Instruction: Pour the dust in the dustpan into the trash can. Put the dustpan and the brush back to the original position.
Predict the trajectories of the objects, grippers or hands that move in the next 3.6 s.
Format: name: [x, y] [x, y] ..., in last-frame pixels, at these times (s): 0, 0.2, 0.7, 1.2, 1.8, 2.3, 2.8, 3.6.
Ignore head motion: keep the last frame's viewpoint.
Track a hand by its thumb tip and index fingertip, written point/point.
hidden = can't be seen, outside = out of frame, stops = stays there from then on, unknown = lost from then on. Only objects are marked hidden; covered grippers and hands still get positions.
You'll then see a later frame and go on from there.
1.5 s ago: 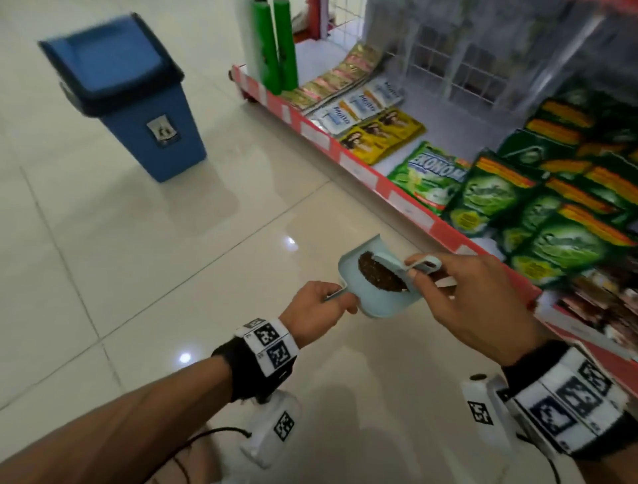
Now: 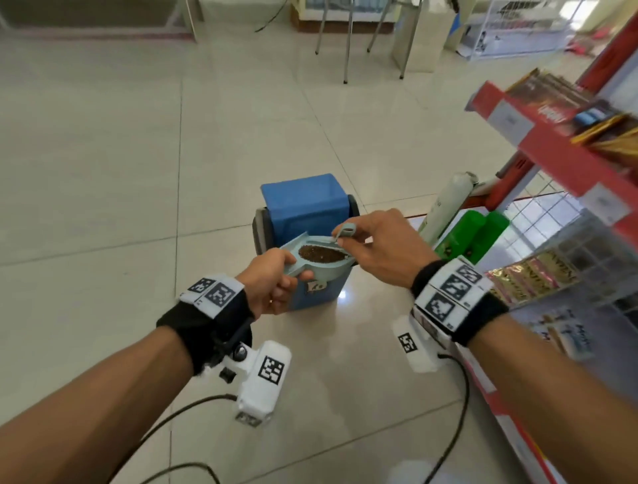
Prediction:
small light blue dustpan: [320, 259] [315, 256] [311, 250] [327, 248] [315, 254] [296, 266] [216, 324] [224, 312]
small light blue hand brush: [333, 242] [327, 235] [327, 231] [330, 227] [323, 234] [320, 222] [220, 302] [229, 299]
blue trash can swing lid: [305, 205] [305, 196] [303, 198] [304, 197] [302, 200] [299, 205] [314, 230] [314, 230]
left hand: [293, 261]/[311, 276] [288, 259]/[306, 269] [292, 236]/[278, 249] [300, 238]/[284, 248] [301, 243]/[280, 257] [282, 248]/[272, 268] [191, 285]/[193, 299] [211, 285]/[211, 290]
right hand: [340, 237]/[338, 243] [333, 232]/[331, 238] [335, 227]/[331, 232] [335, 228]/[327, 229] [333, 231]/[324, 230] [338, 215]/[336, 207] [217, 289]/[225, 294] [227, 276]/[230, 273]

